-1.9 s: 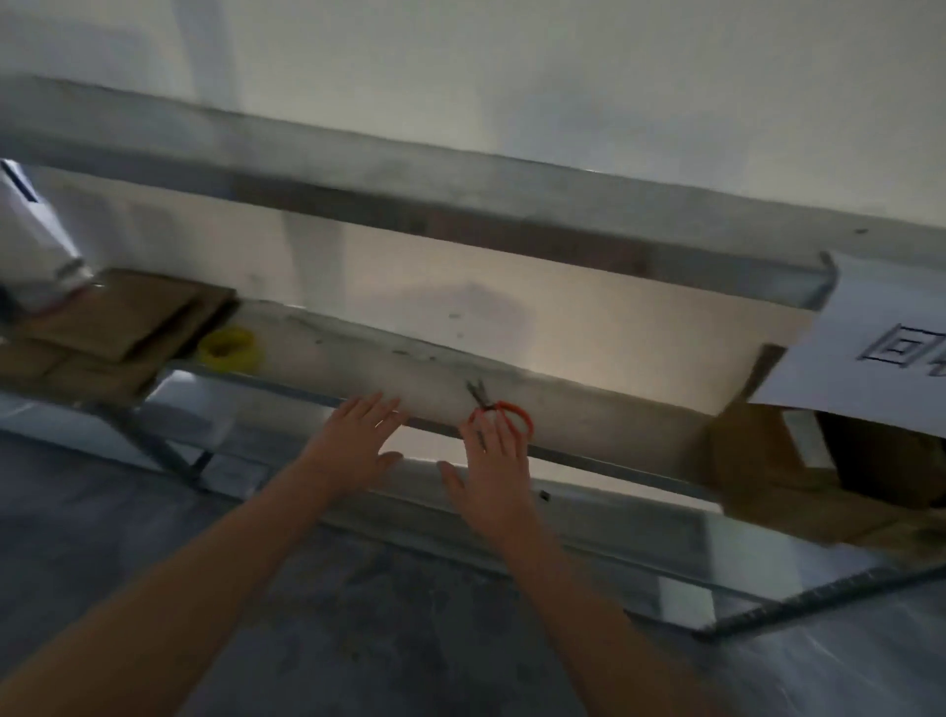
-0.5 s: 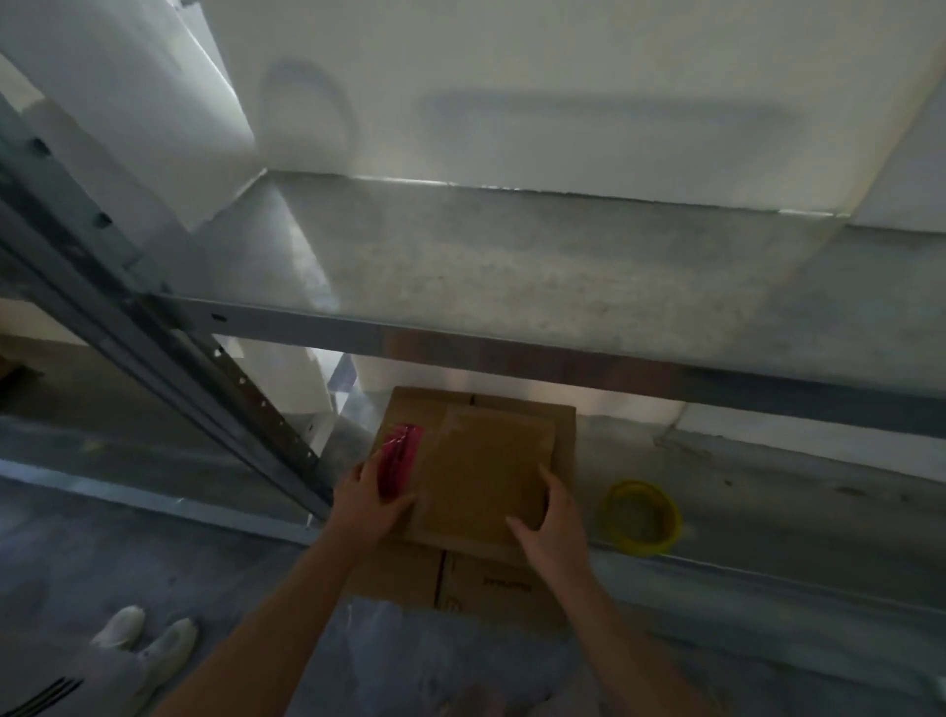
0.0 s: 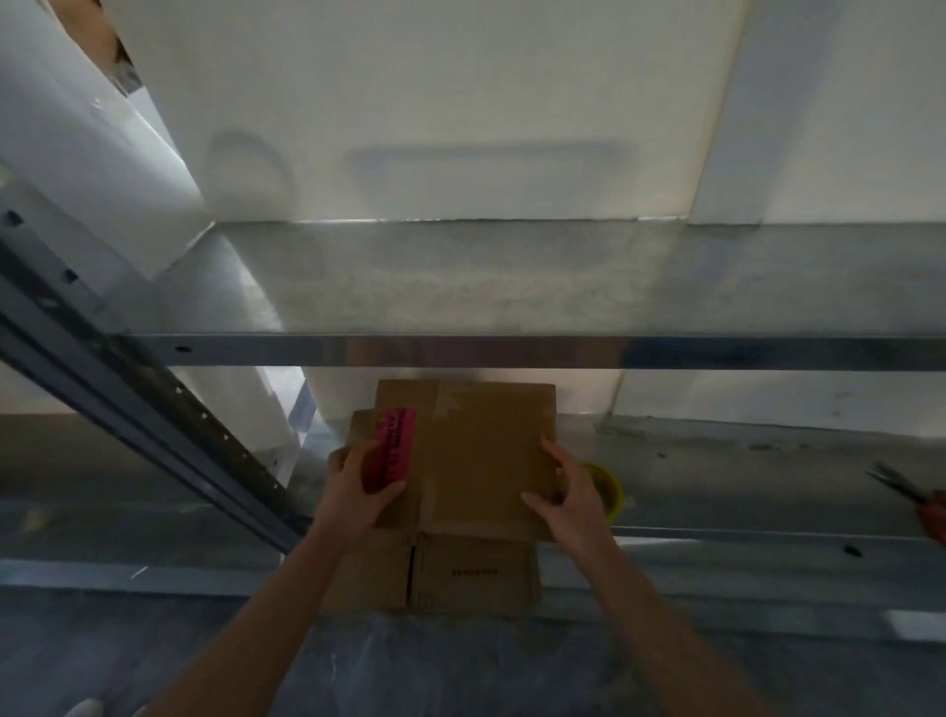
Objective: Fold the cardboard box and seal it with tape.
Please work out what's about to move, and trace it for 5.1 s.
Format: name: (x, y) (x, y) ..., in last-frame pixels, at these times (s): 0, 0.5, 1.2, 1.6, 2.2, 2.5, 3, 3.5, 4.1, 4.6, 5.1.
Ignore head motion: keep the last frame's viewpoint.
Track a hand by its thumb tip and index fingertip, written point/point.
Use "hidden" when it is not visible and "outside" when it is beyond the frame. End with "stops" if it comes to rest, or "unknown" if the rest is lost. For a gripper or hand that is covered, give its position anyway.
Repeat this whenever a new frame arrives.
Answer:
small brown cardboard box with pink label: (466, 458) (817, 482) (942, 471) (942, 461) (918, 467) (895, 493) (847, 485) (850, 492) (831, 488) (831, 443) (827, 452)
left hand: (407, 484)/(381, 441) (733, 519)/(668, 438) (840, 496)/(809, 425) (858, 478)/(829, 436) (839, 457)/(817, 411) (835, 507)/(829, 457) (800, 480)/(766, 441) (835, 485)/(782, 431) (795, 478)/(785, 434) (809, 428)/(780, 400) (810, 440)/(786, 411)
right hand: (521, 494)/(542, 436) (850, 532)/(876, 457) outside outside (945, 469)/(919, 409) (915, 491)/(890, 437) (880, 476)/(872, 435) (887, 480)/(854, 443) (889, 477)/(879, 437) (891, 427)/(880, 396) (889, 439)/(878, 408)

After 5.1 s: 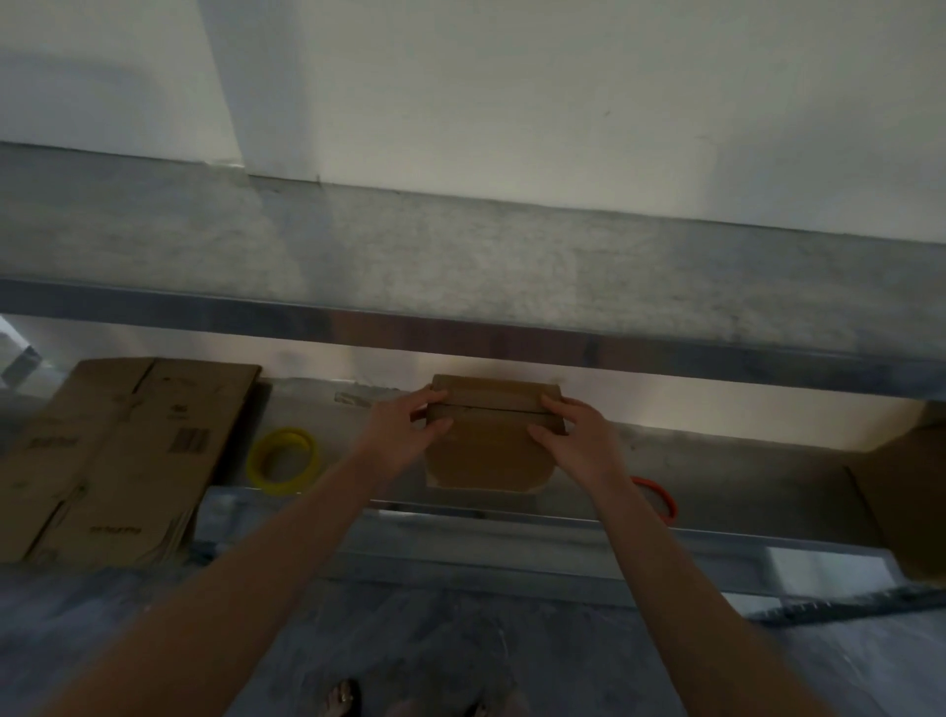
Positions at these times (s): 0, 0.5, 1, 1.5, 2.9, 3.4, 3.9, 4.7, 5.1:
yellow tape roll: (282, 461) (282, 461) (282, 461) (282, 461) (281, 457) (264, 437) (324, 444) (466, 374) (455, 373)
left hand: (451, 418)/(447, 389) (451, 399)/(449, 374) (450, 390)/(442, 352) (289, 462)/(296, 423) (265, 487)/(275, 485) (254, 445)/(270, 435) (343, 458)/(357, 421) (486, 373)/(481, 346) (469, 359)/(458, 361)
right hand: (528, 424)/(542, 394) (528, 401)/(541, 374) (534, 409)/(562, 368) (346, 486)/(348, 436) (327, 465)/(330, 467) (330, 457)/(329, 460) (437, 450)/(432, 464) (588, 383)/(581, 398) (560, 391)/(561, 398)

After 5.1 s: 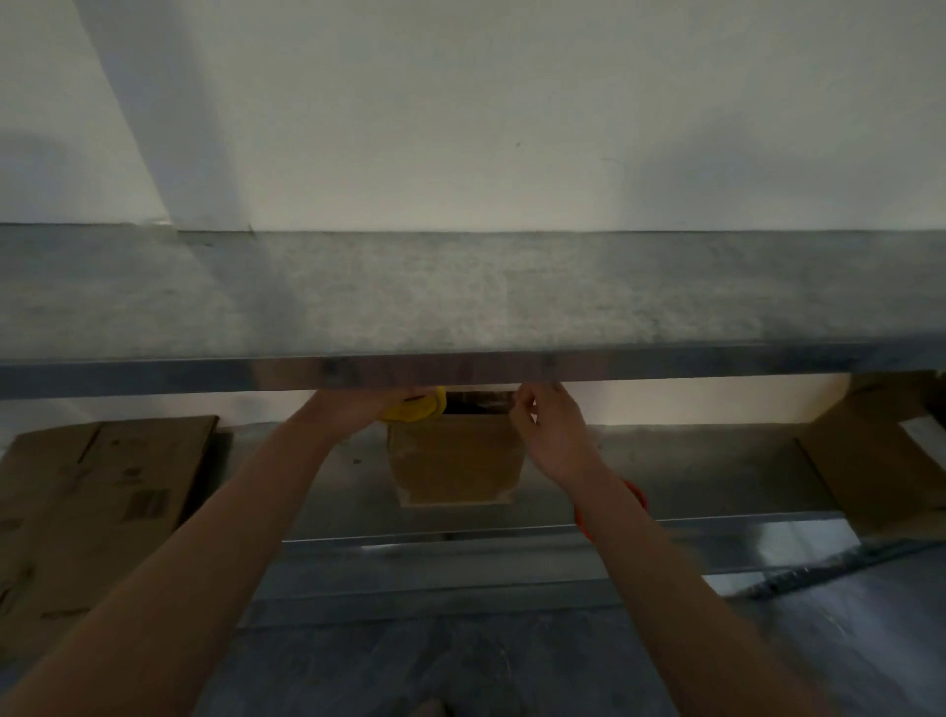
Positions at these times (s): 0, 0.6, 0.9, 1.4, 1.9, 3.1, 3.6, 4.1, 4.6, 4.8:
small brown cardboard box with pink label: (455, 449) (458, 451) (459, 452) (459, 453) (459, 451) (448, 454) (446, 458) (459, 459) (434, 461) (438, 461)
yellow tape roll: (412, 402) (421, 412) (426, 413) (443, 416) (447, 414) (356, 428) (313, 442) (258, 441) (272, 439) (241, 429)
left hand: (425, 386)/(415, 389) (446, 398)/(431, 367) (473, 390)/(435, 376) (480, 394)/(458, 372) (485, 400)/(455, 391) (397, 422)/(381, 393) (348, 447)/(345, 420) (290, 441)/(290, 422) (296, 441)/(301, 413) (256, 424)/(262, 394)
right hand: (518, 405)/(520, 412) (518, 419)/(526, 429) (522, 419)/(529, 429) (542, 431)/(536, 436) (517, 450)/(538, 409) (470, 462)/(490, 389) (469, 467)/(486, 395) (482, 470)/(501, 404) (443, 456)/(468, 396) (456, 449)/(467, 395)

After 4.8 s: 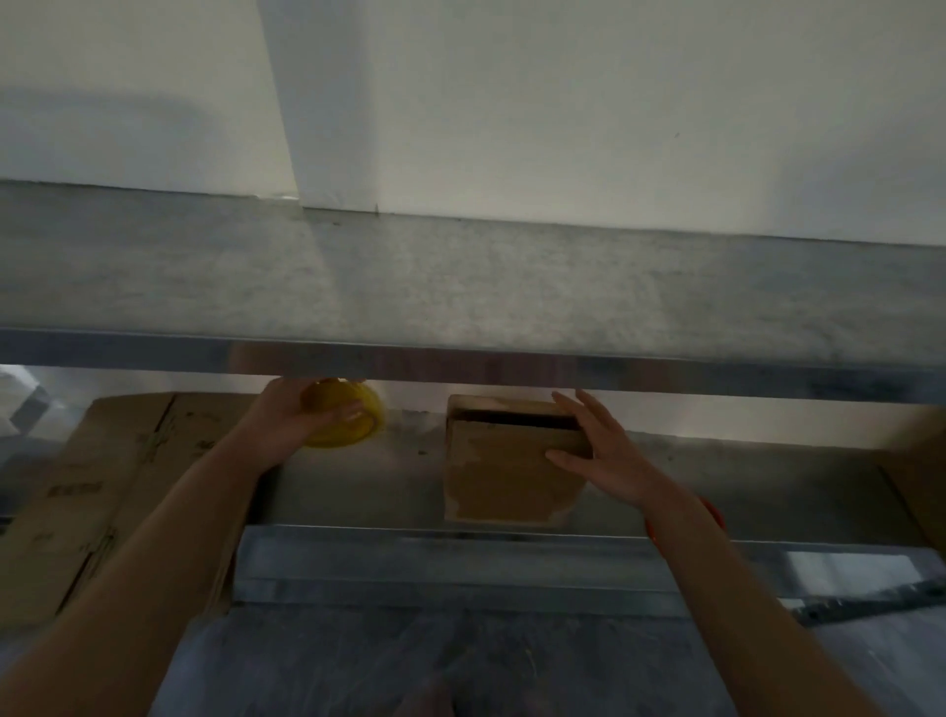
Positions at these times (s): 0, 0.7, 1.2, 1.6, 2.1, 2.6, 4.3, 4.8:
yellow tape roll: (341, 412) (276, 537) (310, 591) (311, 581) (297, 507) (331, 440) hidden hidden
left hand: (360, 409)/(358, 378) (306, 532)/(309, 488) (338, 616)/(364, 560) (332, 611)/(366, 561) (320, 518)/(345, 469) (366, 449)/(367, 416) unknown
right hand: (544, 450)/(553, 395) (542, 446)/(550, 399) (451, 594)/(424, 508) (345, 633)/(347, 579) (436, 535)/(442, 524) (563, 465)/(560, 462) (646, 432)/(643, 431) (631, 416)/(629, 419)

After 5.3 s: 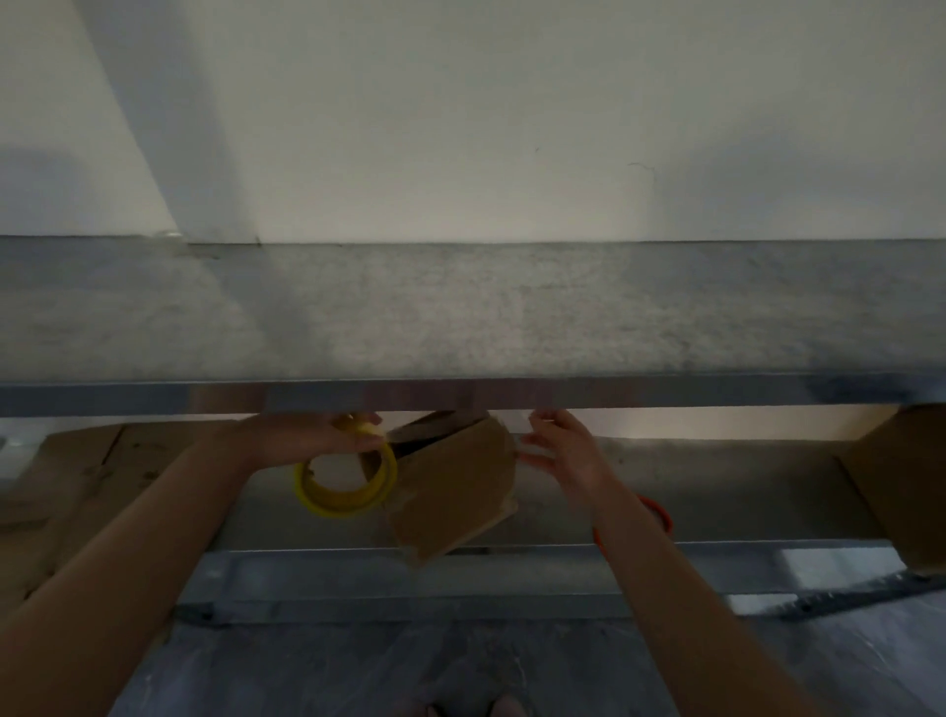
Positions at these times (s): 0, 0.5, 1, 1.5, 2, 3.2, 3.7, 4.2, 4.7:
small brown cardboard box with pink label: (443, 485) (444, 514) (439, 515) (443, 514) (442, 521) (464, 524) (464, 530) (463, 535) (465, 539)
yellow tape roll: (344, 473) (366, 510) (364, 504) (365, 500) (375, 505) (409, 505) (414, 510) stops
left hand: (382, 445)/(388, 427) (397, 472)/(379, 478) (387, 475)/(371, 473) (390, 466)/(372, 469) (386, 477)/(381, 475) (414, 480)/(403, 482) (428, 485)/(418, 480) (434, 481)/(420, 479) (435, 491)/(424, 485)
right hand: (529, 421)/(527, 422) (530, 441)/(529, 441) (533, 423)/(531, 423) (491, 467)/(503, 456) (523, 461)/(523, 458) (540, 488)/(536, 488) (545, 520)/(546, 514) (523, 533)/(530, 529) (490, 576)/(501, 480)

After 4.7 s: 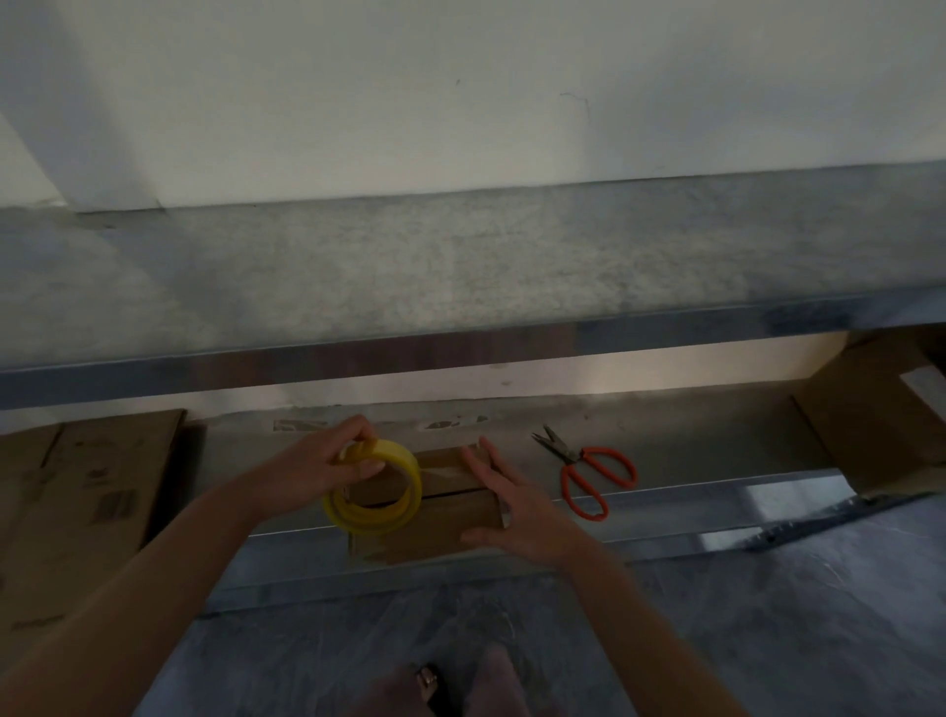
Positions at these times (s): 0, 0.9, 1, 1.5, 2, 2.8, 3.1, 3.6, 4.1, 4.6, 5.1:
small brown cardboard box with pink label: (429, 506) (423, 508) (423, 510) (425, 498) (421, 496) (417, 493) (413, 491) (406, 485) (405, 479) stops
yellow tape roll: (372, 486) (439, 439) (454, 438) (383, 461) (333, 472) (311, 490) (288, 489) (296, 489) (274, 469) (271, 494) (282, 496)
left hand: (388, 460)/(380, 456) (466, 455)/(450, 424) (486, 450)/(466, 421) (416, 471)/(395, 444) (359, 488)/(350, 465) (338, 496)/(329, 468) (314, 500)/(303, 478) (318, 495)/(315, 471) (289, 487)/(296, 459) (298, 495)/(296, 469) (315, 488)/(308, 466)
right hand: (455, 539)/(461, 445) (454, 516)/(464, 434) (452, 510)/(460, 435) (458, 506)/(467, 425) (457, 504)/(467, 423) (451, 505)/(455, 430) (444, 503)/(448, 427) (426, 497)/(443, 423) (420, 495)/(444, 422) (432, 487)/(452, 413) (572, 479)/(588, 447)

